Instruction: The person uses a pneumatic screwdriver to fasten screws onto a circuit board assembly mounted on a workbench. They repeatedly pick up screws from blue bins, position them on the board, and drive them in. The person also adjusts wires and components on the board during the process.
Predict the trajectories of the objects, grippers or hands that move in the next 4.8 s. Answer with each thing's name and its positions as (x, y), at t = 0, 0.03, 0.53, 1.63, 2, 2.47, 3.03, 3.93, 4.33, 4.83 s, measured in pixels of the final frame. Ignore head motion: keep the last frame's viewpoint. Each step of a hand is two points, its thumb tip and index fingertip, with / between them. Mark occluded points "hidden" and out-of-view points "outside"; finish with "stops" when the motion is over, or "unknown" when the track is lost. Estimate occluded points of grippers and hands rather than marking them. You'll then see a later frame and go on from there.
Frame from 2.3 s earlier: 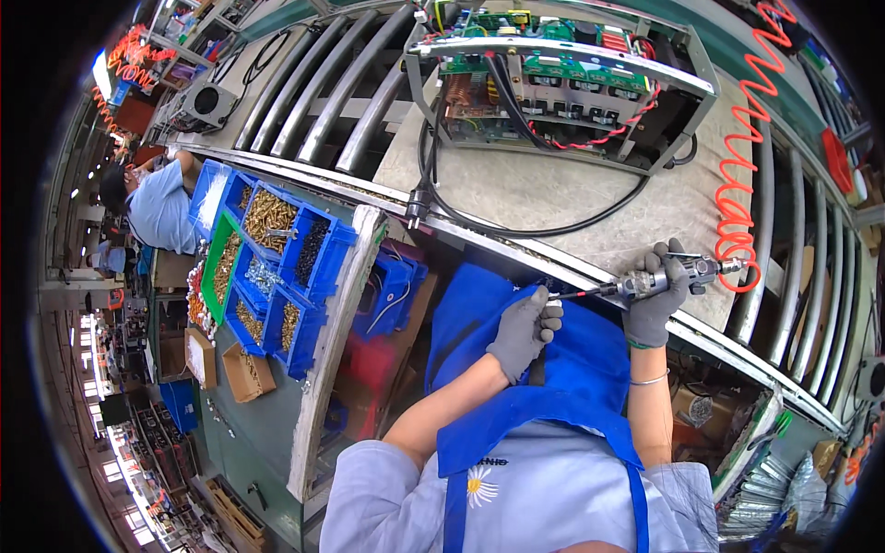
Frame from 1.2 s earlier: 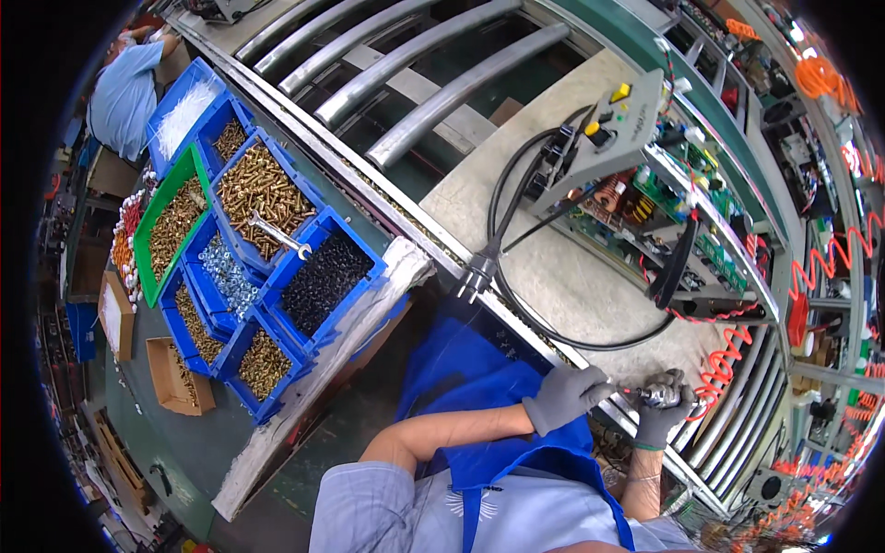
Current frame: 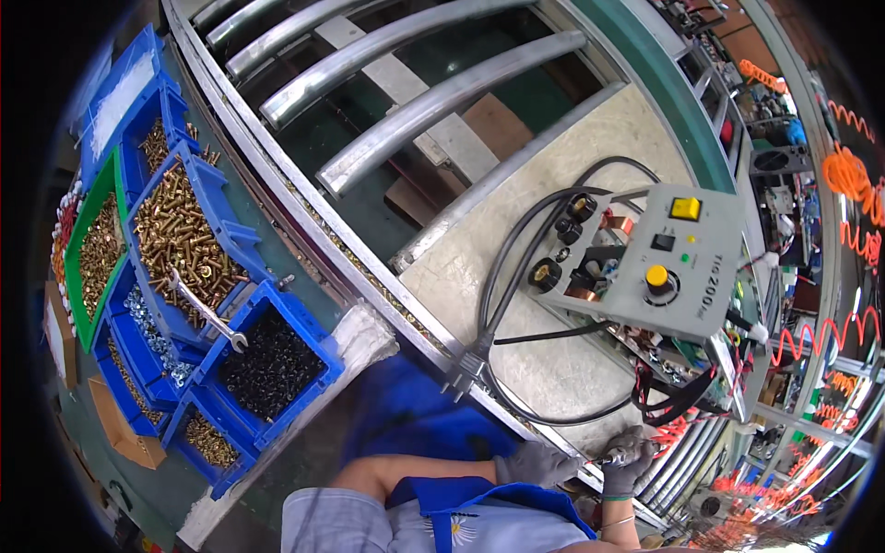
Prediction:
silver pneumatic screwdriver: (619, 455) (618, 454) (611, 442) (775, 514) (801, 487) (815, 445) (831, 403) (608, 530) (619, 512) (630, 513)
left hand: (566, 472)/(574, 461) (566, 472)/(575, 461) (566, 443)/(565, 428) (717, 382)/(785, 371) (720, 380)/(747, 345) (721, 380)/(746, 346) (720, 380)/(754, 343) (608, 474)/(633, 471) (644, 407)/(655, 403) (647, 402)/(651, 397)
right hand: (649, 445)/(641, 431) (649, 444)/(640, 431) (638, 440)/(636, 421) (783, 517)/(806, 502) (808, 484)/(821, 462) (834, 434)/(845, 422) (854, 394)/(854, 383) (627, 526)/(601, 496) (641, 510)/(624, 481) (646, 520)/(636, 478)

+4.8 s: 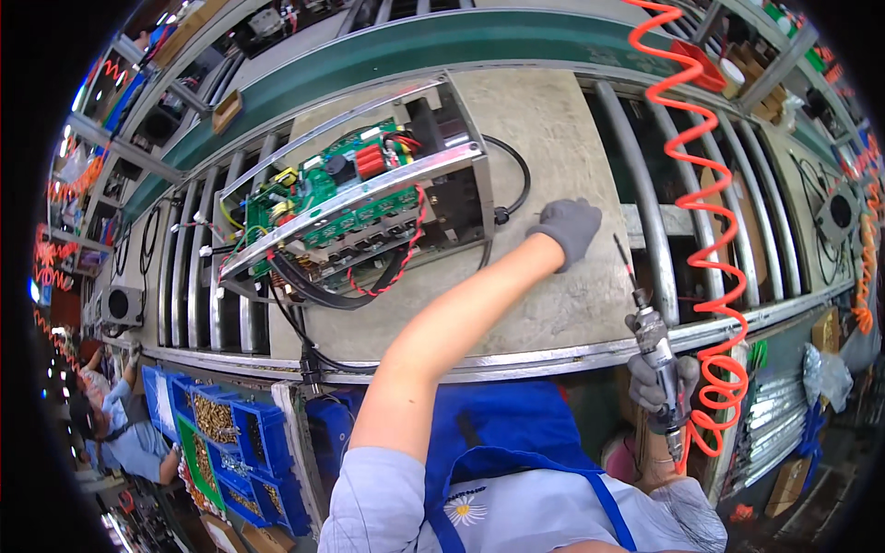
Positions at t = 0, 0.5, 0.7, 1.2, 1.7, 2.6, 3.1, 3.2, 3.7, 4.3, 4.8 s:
silver pneumatic screwdriver: (661, 366) (628, 368) (600, 377) (535, 405) (539, 411) (530, 367) (541, 361) (528, 345) (533, 327) (519, 341) (527, 333)
small brass screw: hidden hidden hidden (427, 287) (435, 297) (433, 186) hidden hidden hidden hidden hidden
left hand: (581, 236)/(585, 227) (554, 255)/(563, 233) (506, 275)/(510, 252) (410, 284)/(425, 275) (415, 286)/(432, 278) (445, 387)/(431, 354) (374, 395)/(359, 382) (334, 402)/(316, 390) (232, 461)/(220, 452) (219, 458)/(219, 453) (206, 468)/(208, 462)
right hand: (691, 358)/(632, 321) (655, 370)/(602, 324) (613, 392)/(568, 335) (536, 446)/(511, 365) (537, 457)/(511, 370) (520, 415)/(516, 301) (582, 347)/(493, 313) (572, 351)/(482, 292) (552, 355)/(489, 284) (546, 360)/(470, 300) (559, 344)/(475, 293)

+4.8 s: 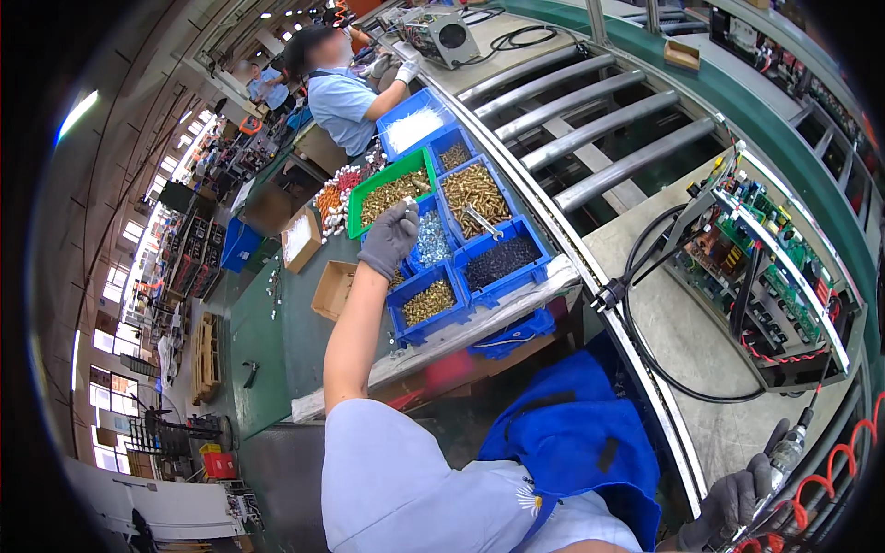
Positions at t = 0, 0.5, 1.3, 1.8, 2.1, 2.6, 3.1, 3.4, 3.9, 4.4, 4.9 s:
silver pneumatic screwdriver: (776, 470) (776, 470) (765, 484) (758, 485) (762, 481) (761, 482) (763, 482) (762, 479) (761, 474) (726, 462) (718, 416)
left hand: (397, 201)/(405, 201) (391, 207)/(395, 204) (841, 266)/(844, 264) (825, 330)/(832, 329) (824, 331)/(829, 331) (824, 328)/(827, 330) (825, 328)/(827, 331) (827, 324)/(829, 327) (837, 328)/(838, 329) (819, 193)/(824, 193) (797, 200)/(805, 201)
right hand: (783, 492)/(780, 421) (790, 486)/(783, 416) (783, 506)/(783, 428) (774, 508)/(772, 430) (775, 508)/(773, 430) (774, 509)/(772, 429) (776, 510)/(775, 429) (777, 505)/(775, 431) (775, 496)/(776, 427) (720, 480)/(735, 418) (707, 429)/(725, 367)

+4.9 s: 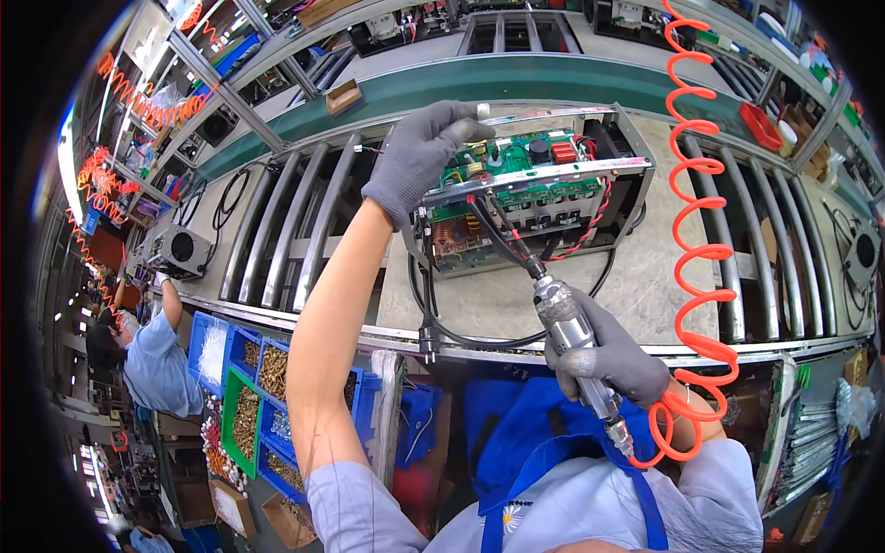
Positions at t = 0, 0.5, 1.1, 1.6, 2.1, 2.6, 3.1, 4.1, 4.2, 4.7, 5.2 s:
silver pneumatic screwdriver: (573, 339) (580, 330) (589, 336) (604, 329) (613, 308) (617, 315) (599, 365) (642, 319) (647, 327) (659, 352) (714, 301)
open welder chassis with circuit boards: (530, 189) (530, 189) (530, 189) (530, 189) (530, 189) (530, 189) (530, 189) (530, 189) (530, 189) (530, 189) (574, 204)
left hand: (467, 127)/(477, 116) (474, 170)/(486, 161) (493, 178)/(502, 170) (533, 175)/(538, 163) (569, 137)/(556, 133) (572, 141)/(557, 128) (542, 160)/(532, 159) (482, 300)/(481, 299) (475, 293)/(472, 286) (477, 127)/(446, 96) (506, 178)/(482, 155)
right hand: (564, 367)/(543, 298) (601, 332)/(553, 318) (618, 329)/(561, 323) (639, 327)/(594, 313) (622, 276)/(572, 270) (624, 281)/(568, 273) (619, 364)/(579, 351) (667, 315)/(602, 295) (671, 330)/(608, 308) (678, 375)/(627, 317) (753, 324)/(675, 280)

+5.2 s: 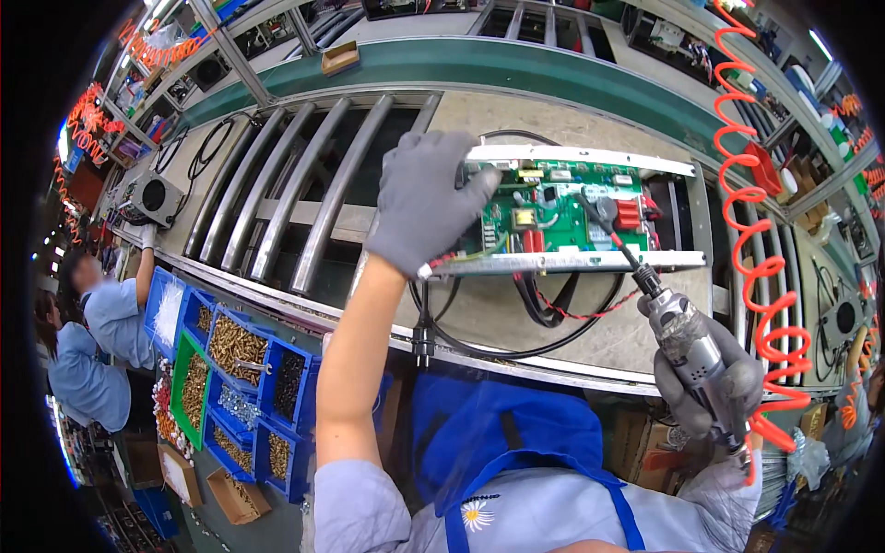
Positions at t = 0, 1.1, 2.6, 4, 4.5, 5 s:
silver pneumatic screwdriver: (694, 353) (705, 401) (718, 361) (719, 367) (719, 364) (716, 373)
open welder chassis with circuit boards: (560, 214) (579, 280) (581, 285) (580, 287) (581, 289) (584, 209)
left hand: (493, 175)/(470, 146) (497, 273)/(492, 232) (503, 278)/(497, 239) (502, 276)/(496, 240) (503, 278)/(498, 242) (507, 163)/(484, 136)
right hand: (731, 388)/(656, 319) (723, 463)/(657, 370) (726, 430)/(675, 337) (726, 433)/(671, 343) (728, 430)/(667, 334) (732, 450)/(676, 309)

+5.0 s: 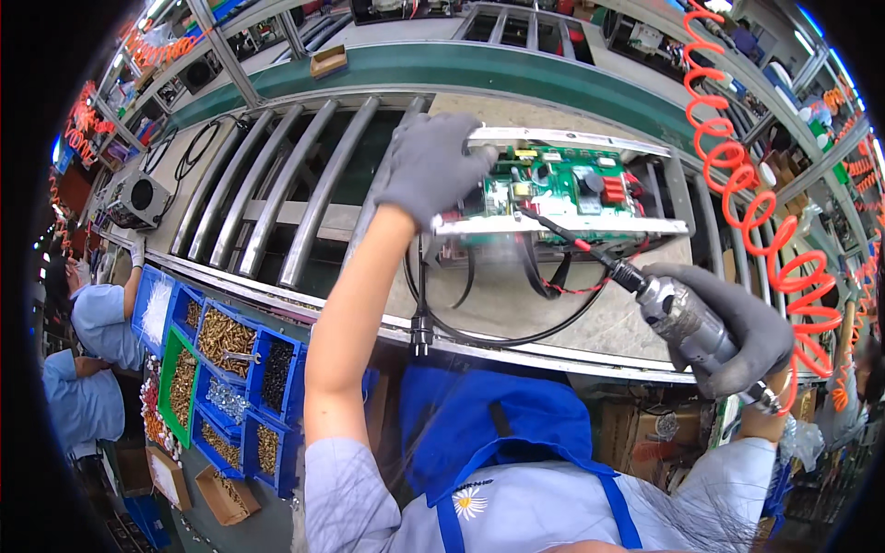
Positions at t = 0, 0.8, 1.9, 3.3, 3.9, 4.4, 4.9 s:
silver pneumatic screwdriver: (694, 332) (621, 357) (556, 324) (602, 326) (578, 356) (566, 348) (566, 347)
open welder chassis with circuit boards: (560, 196) (542, 188) stops
left hand: (486, 153)/(465, 130) (480, 249)/(489, 243) (542, 388)/(536, 379) (484, 359)/(498, 356) (494, 172)/(513, 157) (502, 173)/(516, 164) (499, 172)/(509, 164)
right hand: (718, 401)/(650, 279) (646, 400)/(580, 321) (549, 363)/(554, 267) (614, 340)/(571, 287) (570, 397)/(567, 304) (554, 383)/(553, 293) (569, 368)/(541, 306)

